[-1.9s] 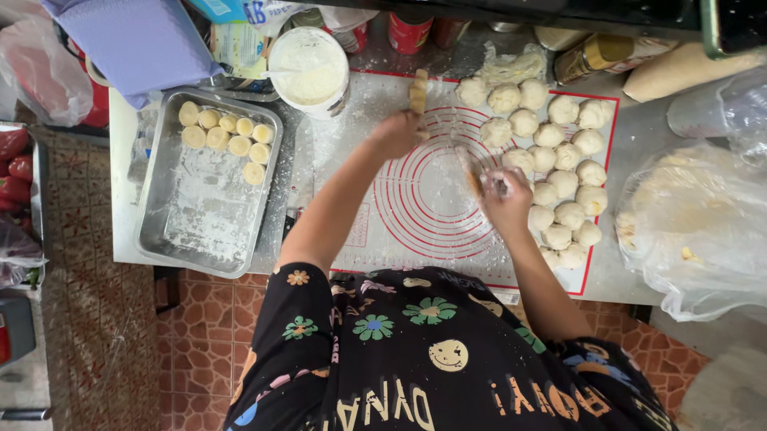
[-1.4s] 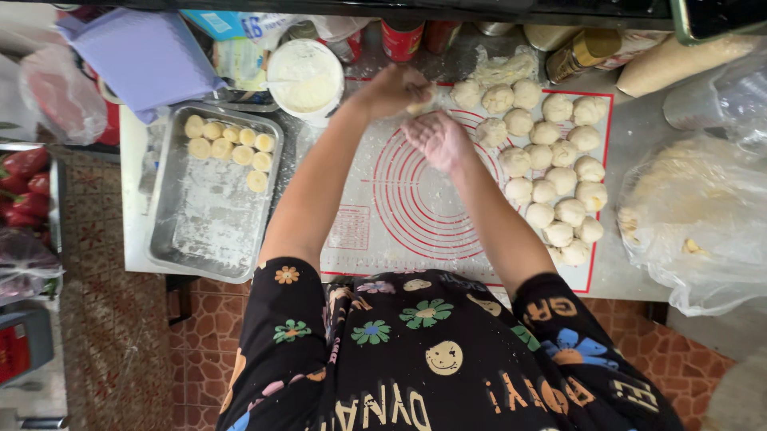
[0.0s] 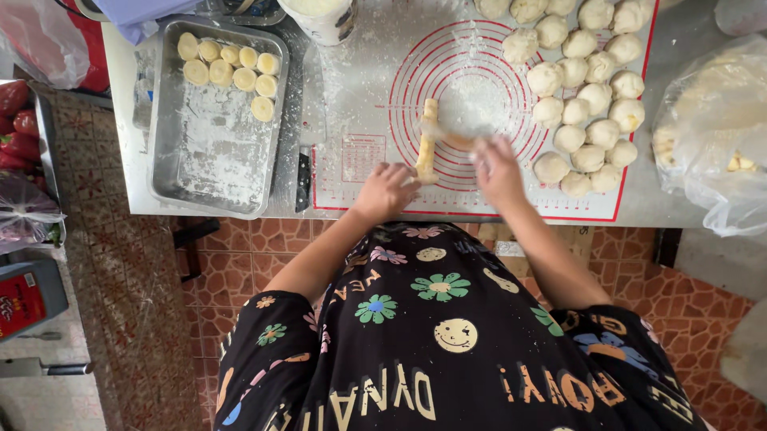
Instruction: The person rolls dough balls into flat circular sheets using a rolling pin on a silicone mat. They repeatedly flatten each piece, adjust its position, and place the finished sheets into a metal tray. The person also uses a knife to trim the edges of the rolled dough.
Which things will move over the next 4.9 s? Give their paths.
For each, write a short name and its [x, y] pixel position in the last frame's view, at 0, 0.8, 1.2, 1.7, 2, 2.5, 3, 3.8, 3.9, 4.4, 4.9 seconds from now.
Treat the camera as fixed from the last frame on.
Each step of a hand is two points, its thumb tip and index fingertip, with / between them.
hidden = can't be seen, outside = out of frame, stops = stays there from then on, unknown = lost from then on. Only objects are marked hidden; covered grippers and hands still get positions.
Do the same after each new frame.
small wooden rolling pin: [457, 140] [437, 154] [435, 140] [431, 135] [437, 133] [437, 103] [444, 78] [440, 58] [440, 56] [438, 43] [457, 87]
strip of yellow dough: [428, 141] [433, 136] [430, 135] [430, 138] [433, 133] [432, 127] [437, 119] [436, 112] stops
left hand: [417, 195]/[419, 183] [427, 148]/[421, 112] [424, 100]/[409, 61] [413, 115]/[410, 87] [426, 148]/[428, 111] [432, 85]/[420, 47] [435, 28]/outside [442, 32]/outside [442, 21]/outside [401, 54]/[398, 32] [430, 194]/[433, 178]
right hand: [477, 155]/[476, 144] [451, 137]/[475, 102] [460, 94]/[488, 57] [447, 125]/[452, 112] [445, 146]/[456, 112] [447, 76]/[469, 32] [465, 16]/outside [444, 31]/outside [445, 18]/outside [444, 49]/[452, 20] [475, 103]/[470, 88]

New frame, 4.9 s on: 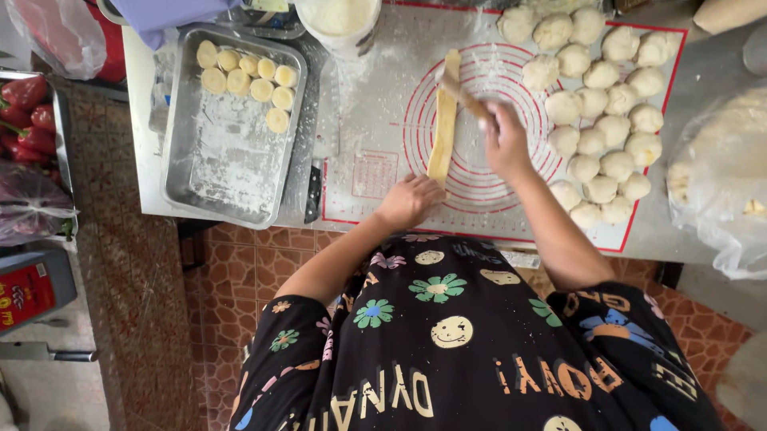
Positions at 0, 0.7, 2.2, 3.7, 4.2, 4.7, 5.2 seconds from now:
small wooden rolling pin: [472, 104] [441, 179] [436, 185] [438, 150] [435, 163] [441, 129] [441, 141]
left hand: [440, 209]/[444, 193] [426, 177]/[422, 143] [406, 194]/[418, 174] [408, 161]/[422, 147] [423, 154]/[412, 122] [428, 75]/[406, 39] [405, 150]/[423, 135]
right hand: [489, 122]/[485, 106] [457, 182]/[457, 159] [454, 191]/[450, 178] [471, 166]/[465, 154] [454, 156]/[468, 126] [468, 84]/[485, 46] [469, 153]/[467, 143]

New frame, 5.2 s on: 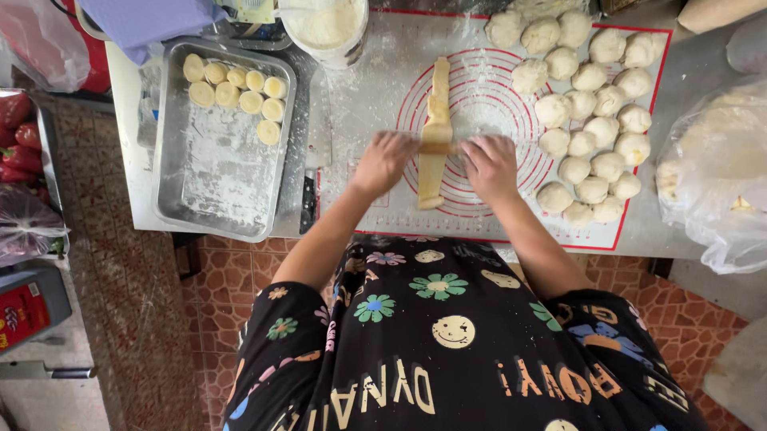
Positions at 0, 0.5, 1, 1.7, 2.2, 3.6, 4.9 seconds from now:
small wooden rolling pin: [436, 147] [438, 157] [436, 127] [486, 136] [472, 139] [449, 146] [433, 130]
strip of yellow dough: [436, 133] [440, 136] [435, 139] [436, 128] [437, 117] stops
left hand: [401, 157]/[418, 142] [424, 141]/[411, 106] [430, 148]/[424, 121] [429, 191]/[429, 155] [426, 180]/[432, 167] [417, 173]/[425, 155] [404, 145]/[402, 123]
right hand: [465, 159]/[463, 148] [458, 137]/[479, 105] [448, 137]/[450, 120] [480, 164]/[485, 153] [442, 162]/[444, 157] [462, 162]/[455, 142] [460, 144]/[440, 126]

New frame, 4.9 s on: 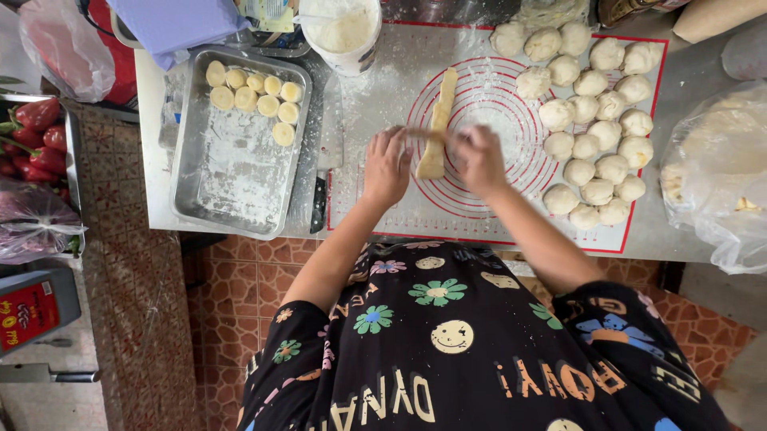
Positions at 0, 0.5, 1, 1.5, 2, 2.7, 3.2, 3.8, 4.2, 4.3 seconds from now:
small wooden rolling pin: [436, 136] [438, 151] [443, 125] [446, 114] [436, 159] [441, 130] [446, 114] [435, 157] [442, 115] [442, 112]
left hand: [409, 152]/[406, 130] [425, 143]/[423, 107] [437, 82]/[418, 40] [428, 104]/[435, 84] [406, 163]/[421, 145] [434, 100]/[415, 60] [423, 116]/[426, 104] [417, 163]/[414, 133] [430, 79]/[414, 34] [428, 72]/[413, 25]
right hand: [463, 150]/[443, 133] [453, 146]/[463, 113] [460, 83]/[472, 47] [464, 93]/[466, 83] [466, 167]/[456, 152] [461, 103]/[487, 63] [462, 128]/[463, 110] [455, 160]/[466, 130] [462, 78]/[494, 40] [464, 68]/[494, 30]

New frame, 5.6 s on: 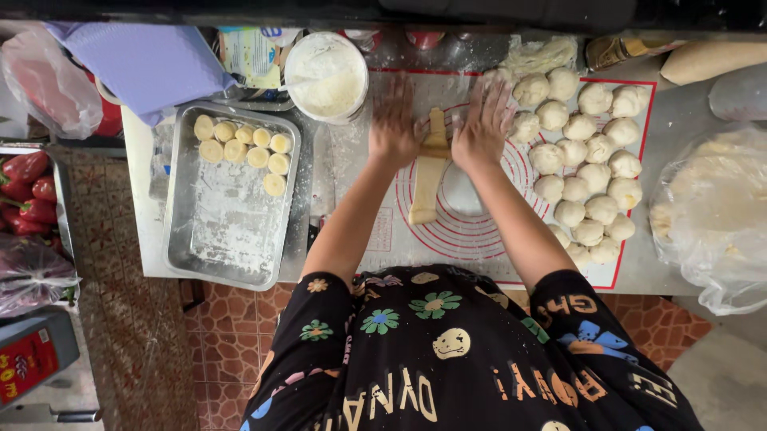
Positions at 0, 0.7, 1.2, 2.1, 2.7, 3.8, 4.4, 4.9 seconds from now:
small wooden rolling pin: [435, 152] [448, 141] [494, 169] [494, 169] [495, 168] [420, 204] [411, 176] [414, 184]
strip of yellow dough: [429, 168] [431, 158] [428, 154] [434, 131] [435, 142] [418, 196] [413, 195] [411, 190]
left hand: [423, 122]/[405, 80] [416, 223]/[427, 211] [424, 199]/[420, 134] [429, 173]/[434, 150] [431, 150]/[432, 138] [413, 183]/[405, 148] [397, 128]/[393, 111] [399, 175]/[400, 160]
right hand: [455, 116]/[485, 81] [457, 149]/[455, 128] [452, 197]/[450, 183] [444, 162]/[439, 150] [493, 188]/[501, 167] [432, 198]/[442, 167] [434, 128]/[457, 97] [430, 190]/[431, 174]

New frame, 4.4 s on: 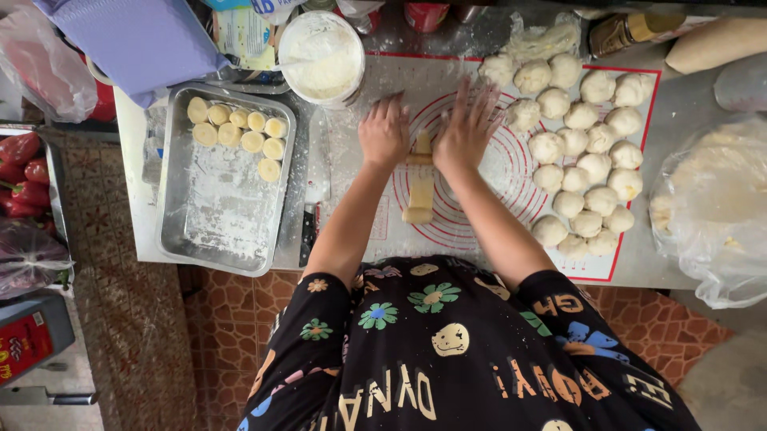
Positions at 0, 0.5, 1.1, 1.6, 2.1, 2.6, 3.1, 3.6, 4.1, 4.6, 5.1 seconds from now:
small wooden rolling pin: [419, 159] [423, 168] [503, 161] [497, 168] [445, 196] [432, 187] [428, 157] [444, 153] [428, 198] [427, 178] [435, 165]
strip of yellow dough: [421, 180] [419, 174] [420, 180] [421, 192] [422, 197] [426, 194] [423, 186] [424, 188] [425, 183] [425, 185] [427, 192]
left hand: [405, 109]/[401, 91] [407, 159]/[408, 143] [425, 147]/[420, 125] [431, 185]/[437, 165] [406, 148]/[407, 129] [426, 164]/[421, 129] [407, 112]/[381, 85] [409, 186]/[414, 171] [405, 188]/[412, 155] [413, 147]/[396, 115] [415, 162]/[419, 143]
right hand: [443, 110]/[468, 76] [438, 174]/[440, 158] [509, 175]/[518, 161] [504, 184]/[511, 169] [461, 203]/[460, 189] [445, 183]/[454, 154] [459, 122]/[473, 78] [457, 162]/[459, 146] [446, 205]/[441, 188] [443, 153]/[465, 118] [451, 167]/[453, 151]

